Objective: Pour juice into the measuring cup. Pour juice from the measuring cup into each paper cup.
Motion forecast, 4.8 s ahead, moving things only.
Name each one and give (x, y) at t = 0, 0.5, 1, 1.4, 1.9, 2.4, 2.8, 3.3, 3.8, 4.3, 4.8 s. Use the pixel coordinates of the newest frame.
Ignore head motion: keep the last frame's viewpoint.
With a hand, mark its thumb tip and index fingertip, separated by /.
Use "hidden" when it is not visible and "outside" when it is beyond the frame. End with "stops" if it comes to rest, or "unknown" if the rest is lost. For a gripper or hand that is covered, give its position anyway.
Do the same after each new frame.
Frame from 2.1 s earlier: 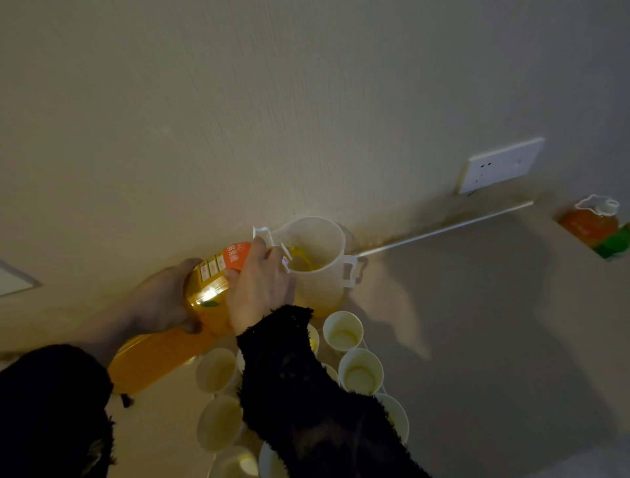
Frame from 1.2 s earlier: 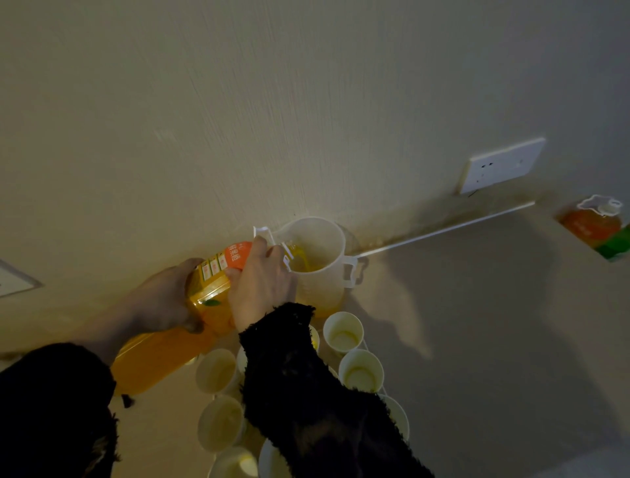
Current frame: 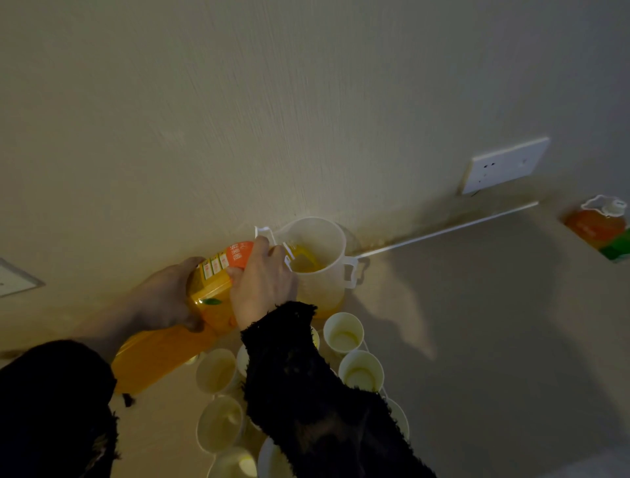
large orange juice bottle: (200, 310) (200, 313) (199, 314) (199, 313) (203, 291) (196, 241) (215, 254) (223, 271) (214, 280) (210, 279) (212, 275)
left hand: (202, 332)/(211, 262) (204, 332)/(209, 262) (204, 333)/(208, 264) (206, 334)/(209, 264) (219, 314)/(218, 248) (202, 266)/(174, 210) (222, 285)/(199, 240) (227, 294)/(211, 255) (215, 301)/(197, 260) (187, 303)/(168, 284) (208, 336)/(198, 327)
right hand: (230, 264)/(257, 240) (227, 266)/(257, 240) (227, 266)/(256, 242) (228, 265)/(257, 240) (234, 227)/(249, 200) (153, 104)/(155, 84) (148, 154)/(149, 133) (158, 195)/(166, 180) (146, 228)/(142, 227) (184, 250)/(179, 244) (339, 235)/(347, 241)

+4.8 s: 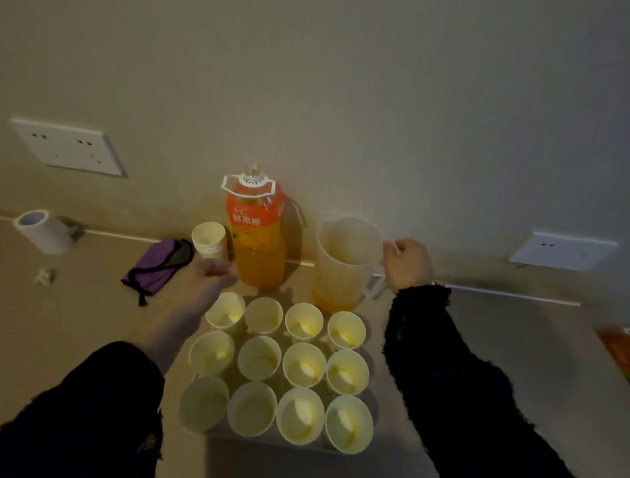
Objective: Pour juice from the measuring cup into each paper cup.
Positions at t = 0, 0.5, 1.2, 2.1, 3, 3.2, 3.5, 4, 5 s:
translucent plastic measuring cup: (346, 264) (348, 261) (371, 244) (283, 252) (269, 265) (267, 266) stops
left hand: (239, 272)/(233, 262) (239, 299)/(230, 292) (188, 279)/(215, 289) (146, 282)/(192, 288) (168, 281)/(198, 297) (169, 282)/(200, 298) (169, 284)/(199, 302) (168, 287)/(199, 305) (170, 292)/(200, 310)
right hand: (384, 240)/(387, 251) (378, 248)/(368, 264) (404, 220)/(402, 244) (297, 209)/(326, 225) (265, 230)/(288, 248) (261, 233)/(286, 248) (257, 236)/(281, 249) (247, 240)/(278, 252) (249, 235)/(277, 247)

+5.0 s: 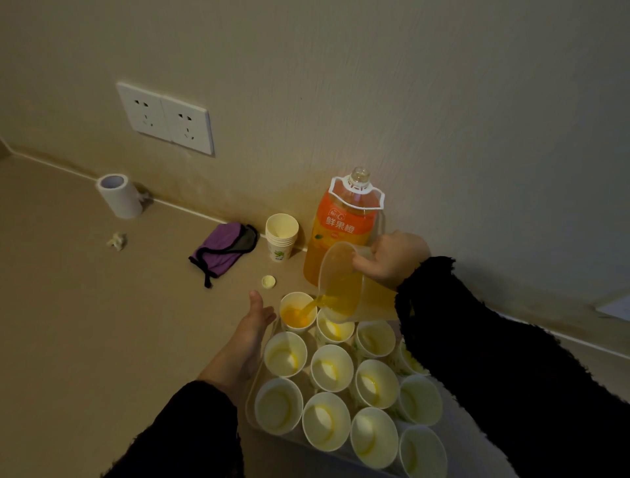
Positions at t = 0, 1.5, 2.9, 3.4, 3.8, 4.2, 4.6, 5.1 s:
translucent plastic measuring cup: (363, 286) (363, 286) (365, 289) (353, 313) (349, 322) stops
left hand: (257, 289)/(274, 308) (256, 289)/(275, 311) (238, 305)/(261, 316) (239, 325)/(261, 340) (251, 332)/(284, 362) (249, 332)/(282, 361) (245, 334)/(276, 355) (244, 331)/(277, 352)
right hand: (348, 246)/(379, 265) (346, 246)/(377, 265) (358, 245)/(391, 270) (337, 269)/(373, 287) (324, 279)/(363, 293) stops

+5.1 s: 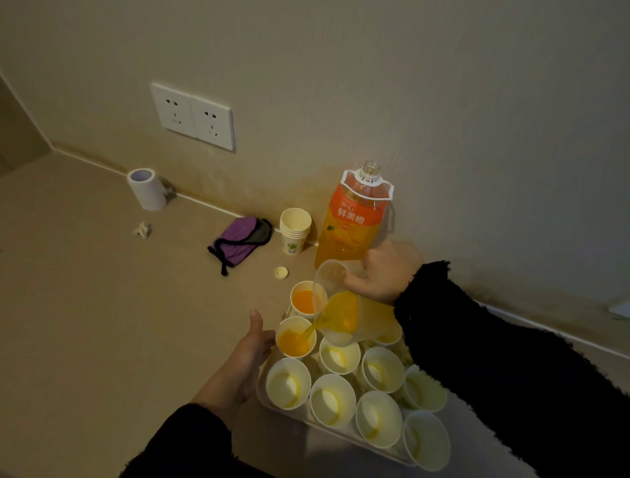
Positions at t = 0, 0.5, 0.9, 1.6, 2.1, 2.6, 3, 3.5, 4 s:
translucent plastic measuring cup: (357, 304) (357, 304) (355, 304) (353, 306) (352, 304) (351, 304) (355, 306) (354, 328) (345, 339)
left hand: (259, 310)/(288, 334) (260, 310)/(289, 335) (259, 312)/(285, 334) (258, 312)/(286, 336) (259, 312)/(286, 336) (256, 312)/(279, 334) (250, 317)/(271, 339) (248, 328)/(266, 358) (245, 340)/(270, 375)
right hand: (332, 264)/(372, 278) (332, 265)/(374, 279) (330, 266)/(374, 279) (326, 266)/(369, 281) (327, 265)/(368, 280) (329, 264)/(371, 279) (336, 265)/(377, 280) (332, 294)/(377, 296) (318, 307)/(364, 305)

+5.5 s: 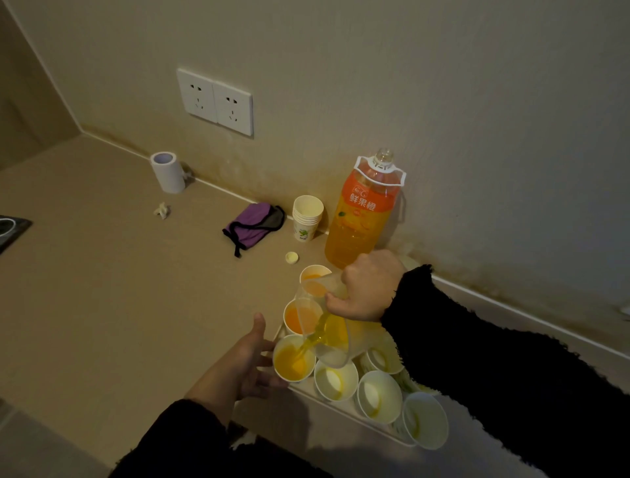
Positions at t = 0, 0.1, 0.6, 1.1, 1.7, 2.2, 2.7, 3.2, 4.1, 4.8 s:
translucent plastic measuring cup: (346, 314) (347, 314) (346, 313) (345, 313) (343, 314) (341, 315) (342, 314) (359, 303) (414, 276) (404, 275)
left hand: (257, 319)/(282, 355) (258, 318)/(282, 352) (263, 314)/(283, 348) (263, 315)/(284, 349) (259, 317)/(280, 350) (258, 316)/(279, 349) (260, 307)/(282, 343) (266, 304)/(283, 336) (296, 255)/(300, 270) (302, 255)/(313, 273)
right hand: (323, 291)/(362, 288) (324, 291)/(361, 286) (322, 293)/(354, 286) (316, 291)/(359, 289) (313, 294)/(355, 289) (313, 296)/(353, 292) (319, 290)/(359, 286) (346, 268)/(384, 276) (393, 238)/(432, 258) (377, 239)/(413, 258)

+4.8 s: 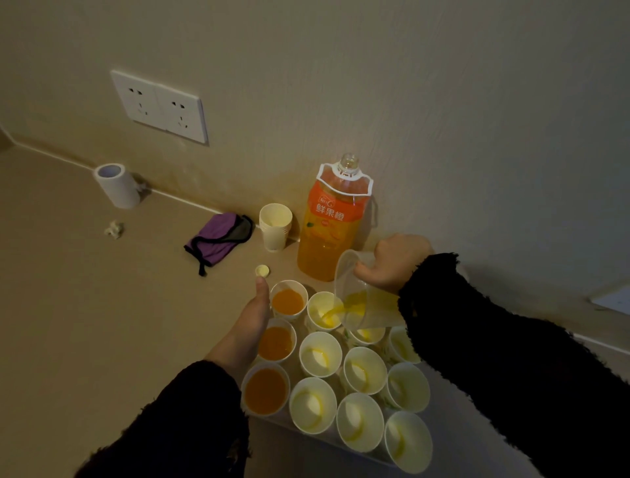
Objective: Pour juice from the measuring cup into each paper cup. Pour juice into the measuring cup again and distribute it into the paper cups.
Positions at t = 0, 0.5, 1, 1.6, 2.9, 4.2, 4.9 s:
translucent plastic measuring cup: (377, 291) (375, 291) (374, 293) (370, 293) (365, 289) (418, 268) (416, 273)
left hand: (265, 277)/(282, 293) (263, 276)/(278, 292) (261, 277)/(276, 295) (259, 278)/(275, 295) (268, 255)/(279, 271) (313, 212)/(320, 232) (311, 189)/(319, 210)
right hand: (347, 253)/(386, 272) (341, 254)/(380, 271) (339, 256)/(379, 273) (333, 256)/(374, 272) (329, 259)/(376, 275) (458, 259)/(444, 286) (428, 163)/(451, 142)

